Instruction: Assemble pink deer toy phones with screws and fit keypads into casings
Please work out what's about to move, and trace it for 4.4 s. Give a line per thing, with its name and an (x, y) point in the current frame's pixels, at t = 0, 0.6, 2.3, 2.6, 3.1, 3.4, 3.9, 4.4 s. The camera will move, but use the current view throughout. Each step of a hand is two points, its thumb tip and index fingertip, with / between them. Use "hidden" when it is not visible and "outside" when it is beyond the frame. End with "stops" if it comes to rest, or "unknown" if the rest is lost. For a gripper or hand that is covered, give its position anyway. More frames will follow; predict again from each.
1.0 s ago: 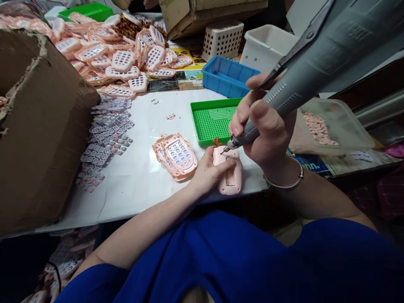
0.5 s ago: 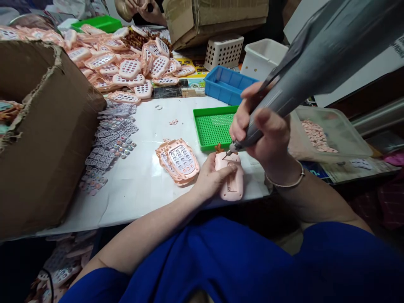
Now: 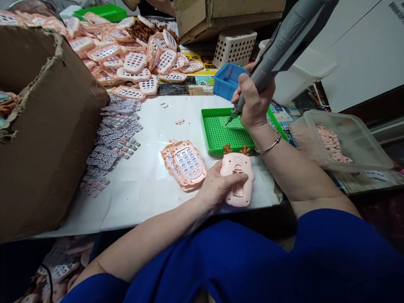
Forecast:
grey electric screwdriver: (278, 51) (279, 53) hidden hidden (288, 52) (284, 56) (286, 55) hidden
left hand: (251, 174)/(240, 163) (251, 173)/(240, 162) (240, 164)/(238, 156) (241, 163)/(238, 157) (250, 177)/(239, 161) (250, 177)/(238, 161) (251, 178)/(240, 160) (244, 170)/(241, 160)

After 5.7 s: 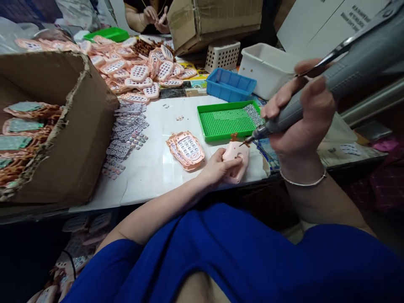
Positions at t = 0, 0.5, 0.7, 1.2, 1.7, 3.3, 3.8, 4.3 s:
grey electric screwdriver: (335, 84) (254, 91) stops
pink deer toy phone: (235, 162) (194, 159) (179, 157) (174, 170) (171, 169) (133, 187) (104, 244) hidden
left hand: (243, 158)/(233, 154) (191, 157)/(194, 150) (178, 159)/(180, 150) (178, 179)/(178, 164) (156, 157)/(167, 150) (122, 174)/(150, 169) (99, 238)/(118, 221) (85, 232)/(85, 240)

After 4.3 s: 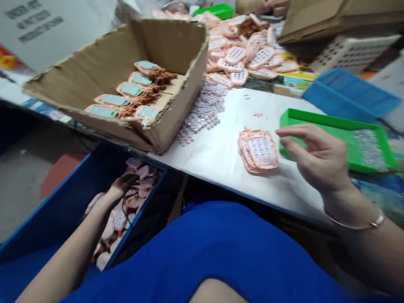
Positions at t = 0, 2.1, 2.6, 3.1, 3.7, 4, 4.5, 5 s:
pink deer phone back casing with antlers: hidden (212, 73) (269, 118) (289, 130) (262, 147) (268, 143) (265, 153) (278, 168)
left hand: (150, 176)/(146, 181) (236, 85)/(253, 96) (268, 112)/(276, 103) (254, 123)/(247, 113) (251, 150)/(241, 137) (253, 140)/(243, 131) (264, 153)/(262, 139) (275, 165)/(274, 159)
right hand: (278, 140)/(272, 139) (220, 21)/(222, 10) (310, 105)/(317, 67) (277, 139)/(283, 114) (254, 152)/(265, 132) (261, 154)/(267, 129) (256, 174)/(277, 139) (284, 161)/(286, 160)

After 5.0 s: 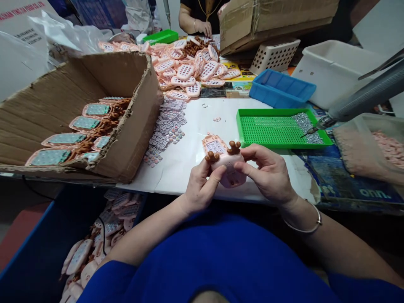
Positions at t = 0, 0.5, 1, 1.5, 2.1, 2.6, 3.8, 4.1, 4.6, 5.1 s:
grey electric screwdriver: (367, 98) (367, 98) (367, 98) outside (379, 53) (368, 61) (361, 87) (389, 73) (381, 51) (361, 62)
pink deer phone back casing with antlers: (229, 168) (222, 159) (220, 158) (243, 170) (263, 169) stops
left hand: (225, 166)/(226, 160) (215, 159)/(211, 142) (223, 160)/(210, 142) (255, 159)/(252, 151) (279, 157)/(265, 153) (276, 157)/(264, 153) stops
right hand: (230, 162)/(234, 159) (236, 162)/(231, 157) (230, 163)/(227, 160) (313, 93)/(312, 80) (340, 70)/(323, 64) (322, 81)/(310, 75) (288, 116)/(293, 107) (288, 119)/(286, 111) (315, 80)/(323, 73) (306, 85)/(313, 82)

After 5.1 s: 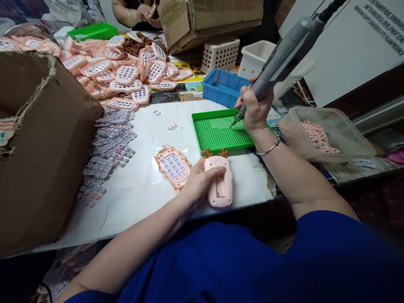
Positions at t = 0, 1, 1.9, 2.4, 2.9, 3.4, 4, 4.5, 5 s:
grey electric screwdriver: (278, 64) (314, 97) (306, 45) (281, 61) (310, 47) (284, 57) (279, 63) (281, 60) (279, 63)
pink deer phone back casing with antlers: (219, 181) (217, 181) (229, 198) (239, 198) (216, 162) stops
left hand: (227, 167)/(219, 160) (226, 168)/(218, 159) (243, 189)/(235, 175) (250, 200)/(251, 185) (218, 158)/(216, 149) (224, 165)/(217, 150) (223, 163)/(215, 150) stops
right hand: (241, 87)/(250, 82) (251, 121)/(259, 101) (256, 75)/(267, 69) (243, 87)/(247, 82) (270, 68)/(275, 65) (246, 82)/(256, 74) (243, 86)/(251, 80) (244, 84)/(252, 76) (242, 87)/(249, 82)

